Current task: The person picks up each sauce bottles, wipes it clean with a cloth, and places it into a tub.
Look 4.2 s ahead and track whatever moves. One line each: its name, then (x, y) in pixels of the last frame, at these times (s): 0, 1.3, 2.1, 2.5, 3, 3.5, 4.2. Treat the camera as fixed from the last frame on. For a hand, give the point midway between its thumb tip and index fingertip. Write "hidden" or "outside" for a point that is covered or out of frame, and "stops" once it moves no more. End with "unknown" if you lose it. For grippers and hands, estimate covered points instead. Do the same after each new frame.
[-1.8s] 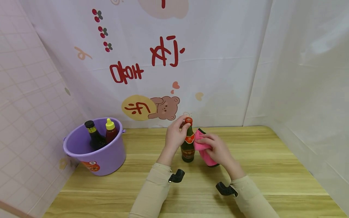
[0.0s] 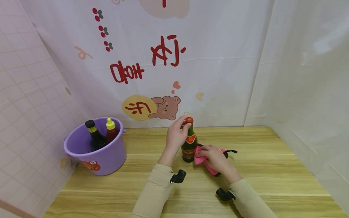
pink cloth with black trim: (209, 160) (217, 154) (208, 137) (202, 134) (203, 140) (205, 147) (207, 153)
right hand: (201, 159) (212, 150) (206, 133) (198, 129) (198, 136) (200, 143) (202, 150)

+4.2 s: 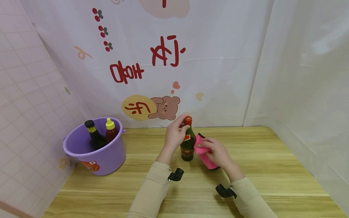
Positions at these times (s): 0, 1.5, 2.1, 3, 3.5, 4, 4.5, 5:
pink cloth with black trim: (206, 153) (211, 151) (205, 134) (203, 142) (204, 147) (205, 151) (206, 153) (207, 158)
right hand: (202, 150) (207, 148) (202, 131) (198, 138) (200, 143) (202, 147) (202, 150) (202, 155)

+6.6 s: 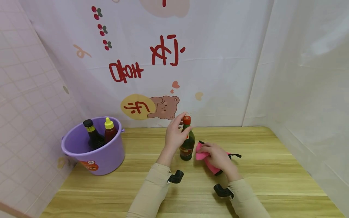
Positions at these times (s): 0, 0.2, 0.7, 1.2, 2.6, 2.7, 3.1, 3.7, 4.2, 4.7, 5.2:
pink cloth with black trim: (210, 159) (213, 155) (215, 149) (207, 136) (204, 150) (205, 151) (206, 153) (207, 159) (209, 160) (210, 148) (202, 133)
right hand: (204, 155) (208, 151) (212, 144) (203, 131) (201, 146) (202, 146) (201, 149) (201, 157) (199, 159) (205, 143) (200, 128)

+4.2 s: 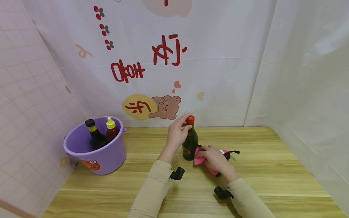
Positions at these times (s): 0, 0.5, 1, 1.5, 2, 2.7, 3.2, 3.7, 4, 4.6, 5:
pink cloth with black trim: (210, 160) (212, 148) (204, 133) (202, 135) (203, 141) (205, 149) (207, 153) (208, 158) (209, 160) (210, 160) (212, 156)
right hand: (201, 159) (207, 144) (201, 128) (198, 131) (198, 138) (201, 146) (202, 150) (202, 156) (201, 158) (202, 158) (206, 152)

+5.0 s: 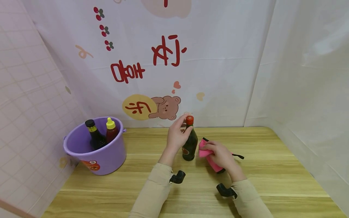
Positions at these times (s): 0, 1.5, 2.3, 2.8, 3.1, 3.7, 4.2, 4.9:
pink cloth with black trim: (212, 156) (204, 131) (202, 143) (203, 150) (205, 152) (206, 158) (207, 160) (210, 154)
right hand: (206, 152) (201, 127) (198, 139) (199, 147) (200, 150) (200, 155) (198, 157) (205, 149)

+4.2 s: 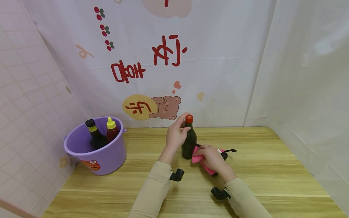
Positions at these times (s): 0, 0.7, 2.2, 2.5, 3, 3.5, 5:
pink cloth with black trim: (208, 160) (210, 154) (203, 143) (204, 146) (205, 150) (206, 153) (208, 160)
right hand: (199, 157) (205, 149) (199, 139) (200, 142) (201, 146) (201, 149) (199, 160)

